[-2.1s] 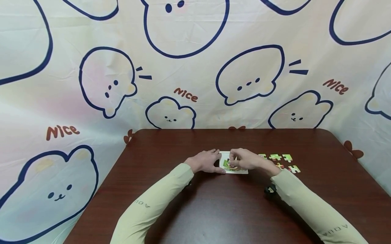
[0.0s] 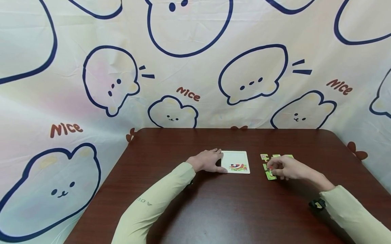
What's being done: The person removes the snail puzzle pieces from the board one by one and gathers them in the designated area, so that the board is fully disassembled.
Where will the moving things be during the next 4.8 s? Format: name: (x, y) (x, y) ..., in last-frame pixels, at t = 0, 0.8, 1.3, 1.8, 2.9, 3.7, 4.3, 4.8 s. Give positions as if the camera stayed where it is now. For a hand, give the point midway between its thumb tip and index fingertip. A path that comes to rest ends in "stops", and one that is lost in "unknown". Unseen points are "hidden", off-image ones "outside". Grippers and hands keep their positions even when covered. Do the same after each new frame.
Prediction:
right hand: (266, 171) (268, 175) (267, 173) (256, 164) (238, 162) (234, 167) stops

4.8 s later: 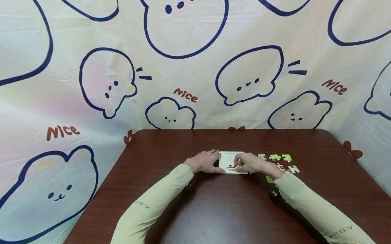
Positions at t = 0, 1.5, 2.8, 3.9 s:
red striped edge puzzle piece: (233, 167) (232, 167) (247, 159) (273, 168)
right hand: (231, 168) (231, 166) (247, 160) (275, 168)

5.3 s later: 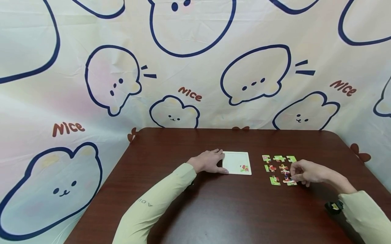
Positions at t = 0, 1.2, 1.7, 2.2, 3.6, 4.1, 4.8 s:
right hand: (288, 179) (284, 173) (274, 166) (262, 162) (241, 166) stops

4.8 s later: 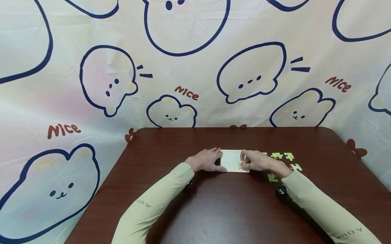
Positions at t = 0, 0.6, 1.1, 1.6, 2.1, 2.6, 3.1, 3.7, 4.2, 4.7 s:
green and red corner puzzle piece: (243, 165) (243, 165) (243, 164) (254, 162) (274, 161) (290, 163) (300, 175) (302, 179) stops
right hand: (238, 165) (238, 162) (238, 160) (250, 158) (269, 158) (285, 161) (295, 169) (295, 174) stops

